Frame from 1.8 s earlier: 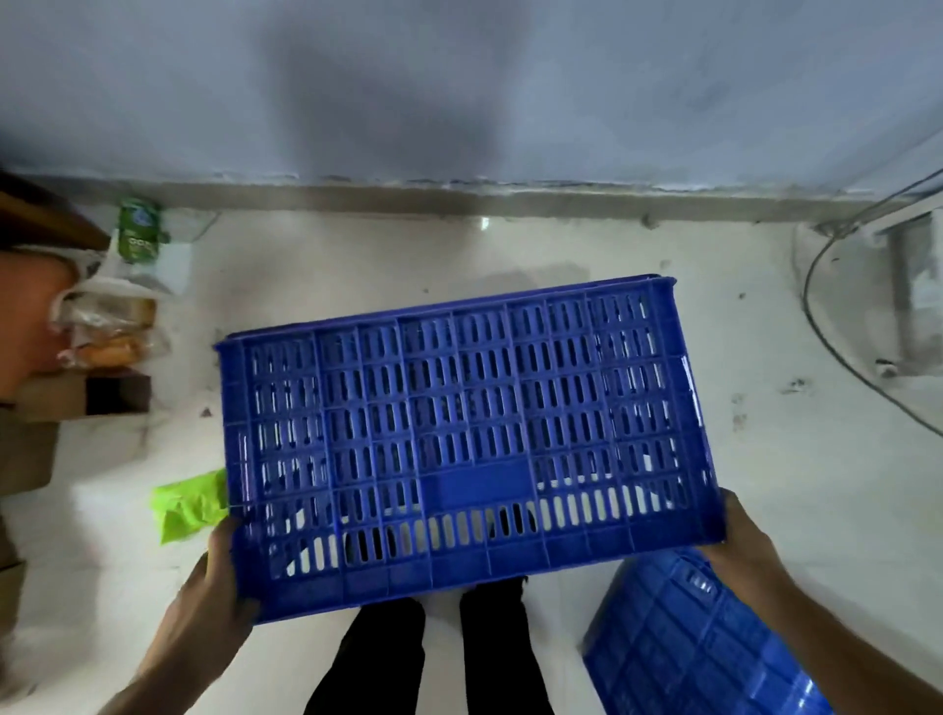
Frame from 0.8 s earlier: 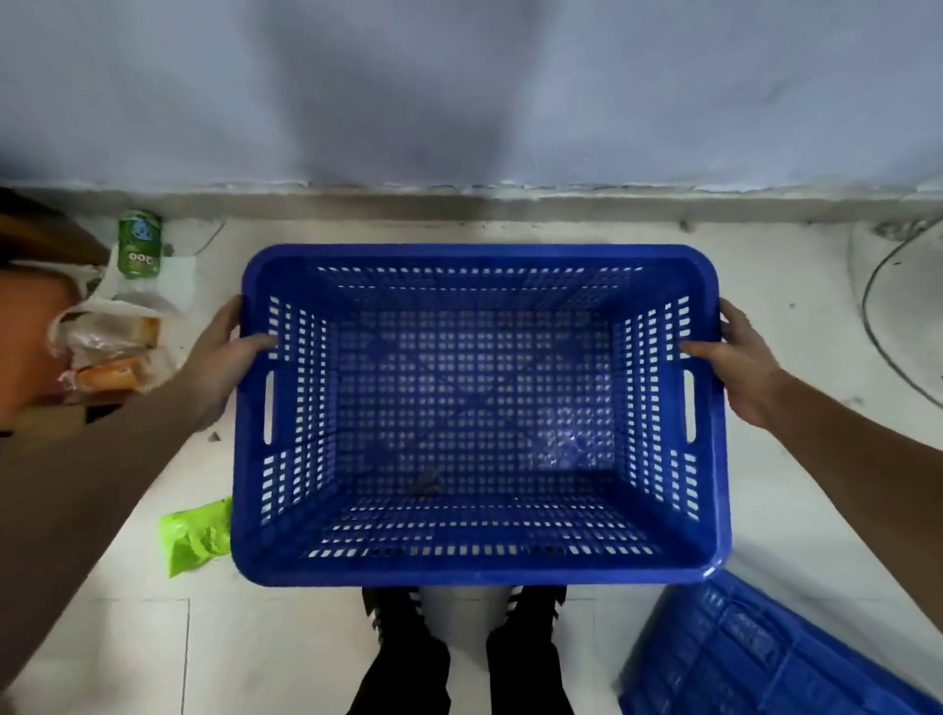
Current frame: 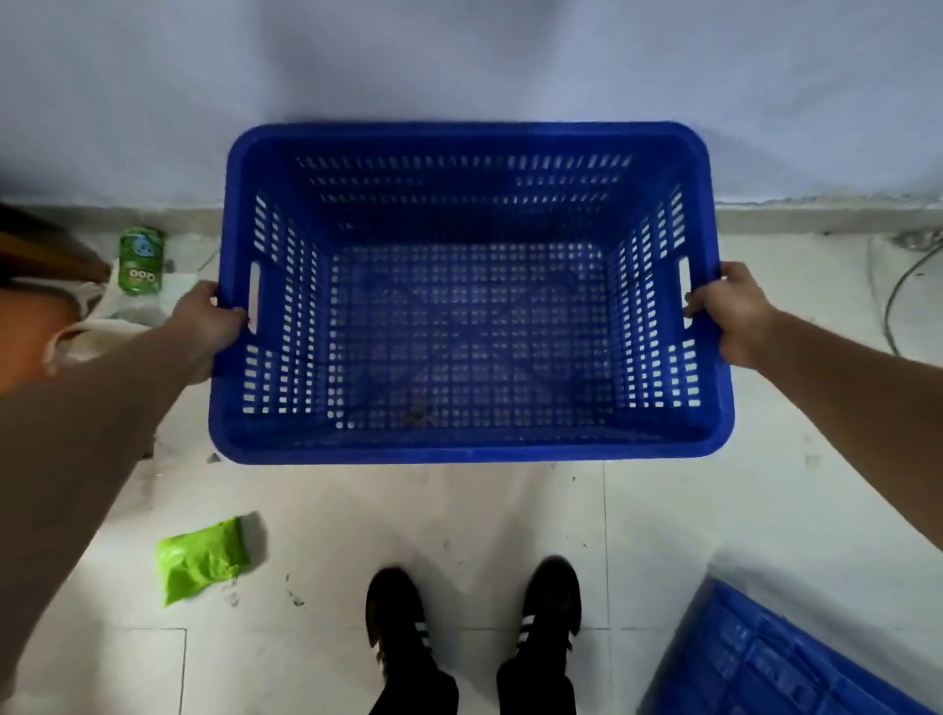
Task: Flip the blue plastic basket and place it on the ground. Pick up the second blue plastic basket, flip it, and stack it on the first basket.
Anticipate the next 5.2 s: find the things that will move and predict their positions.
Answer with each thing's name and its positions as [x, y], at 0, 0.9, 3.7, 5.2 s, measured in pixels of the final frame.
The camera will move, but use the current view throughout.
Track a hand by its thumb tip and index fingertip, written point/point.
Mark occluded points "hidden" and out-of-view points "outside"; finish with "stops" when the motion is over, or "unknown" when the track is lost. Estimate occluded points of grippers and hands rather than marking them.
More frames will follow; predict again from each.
blue plastic basket: [471, 302] [487, 357] stops
blue plastic basket: [774, 666] [774, 666] [808, 696] [520, 299]
left hand: [246, 309]/[239, 291] [831, 322]/[813, 304] outside outside
right hand: [696, 317]/[696, 281] outside outside outside

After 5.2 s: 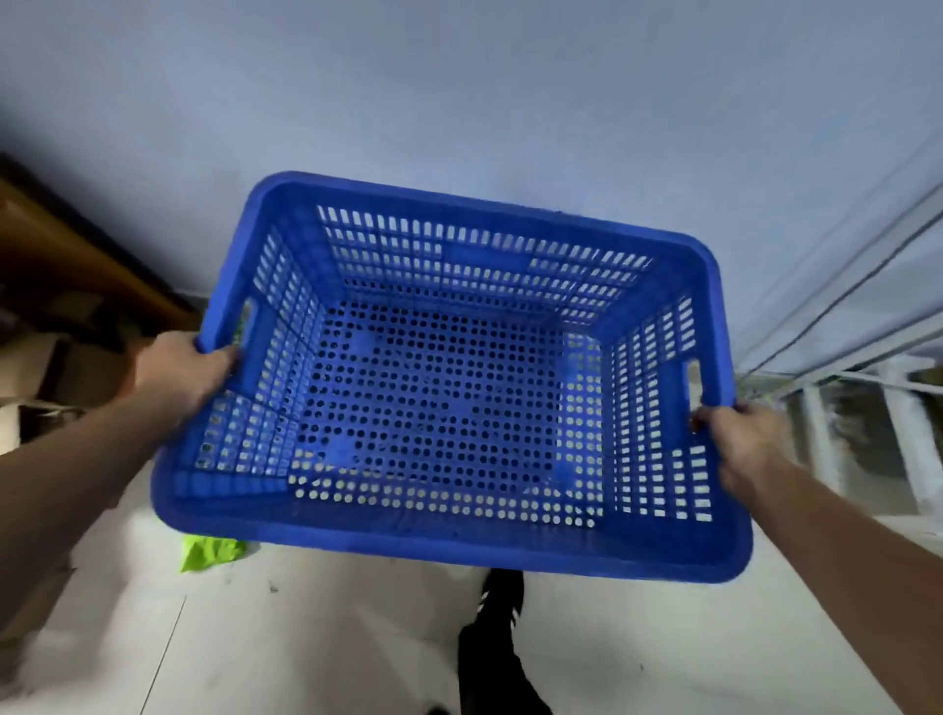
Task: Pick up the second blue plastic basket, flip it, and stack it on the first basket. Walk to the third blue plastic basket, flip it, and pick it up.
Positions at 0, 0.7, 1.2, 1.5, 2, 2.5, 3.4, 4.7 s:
blue plastic basket: [457, 383] [404, 315] [405, 314] [429, 340] stops
left hand: [241, 353]/[222, 365] [246, 294]/[235, 302] [240, 313]/[217, 295] [358, 230]/[370, 225] outside unknown
right hand: [689, 428]/[696, 413] [590, 341]/[592, 345] [587, 343]/[604, 333] [601, 274]/[613, 254] outside unknown

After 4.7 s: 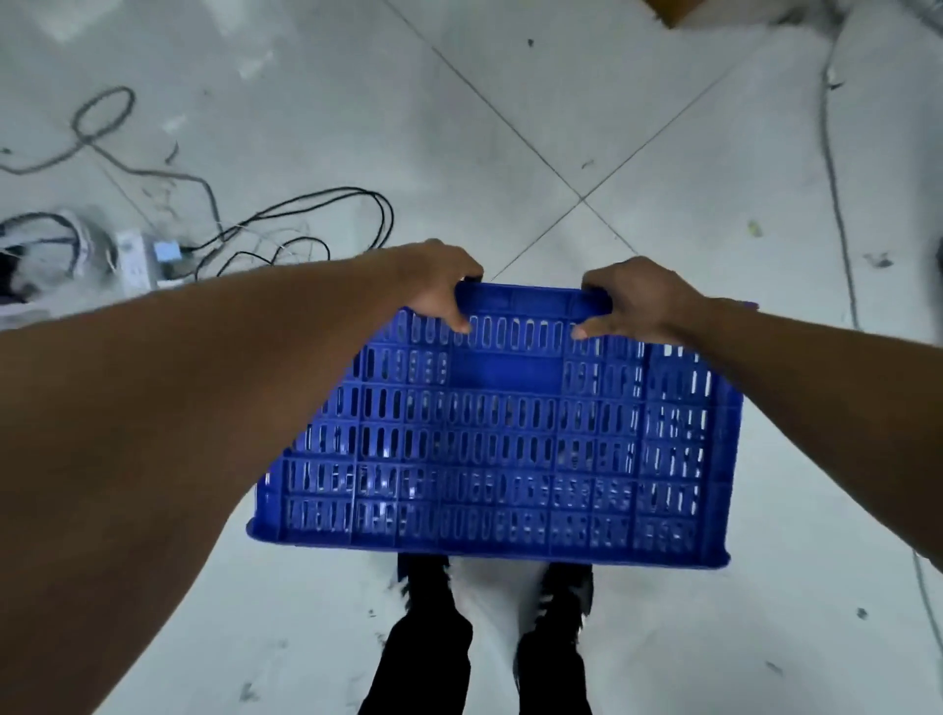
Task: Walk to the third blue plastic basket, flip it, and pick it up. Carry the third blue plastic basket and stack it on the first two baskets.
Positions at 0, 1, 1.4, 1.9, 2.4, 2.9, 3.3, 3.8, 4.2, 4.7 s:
blue plastic basket: [501, 427] [517, 412] [523, 415] [532, 425] hidden hidden hidden hidden hidden hidden
left hand: [469, 334]/[467, 286] [464, 510]/[447, 492] [339, 398]/[309, 381] [282, 394]/[266, 377] unknown
right hand: [570, 338]/[594, 314] [607, 511]/[599, 475] [681, 417]/[704, 403] [781, 401]/[786, 392] outside unknown

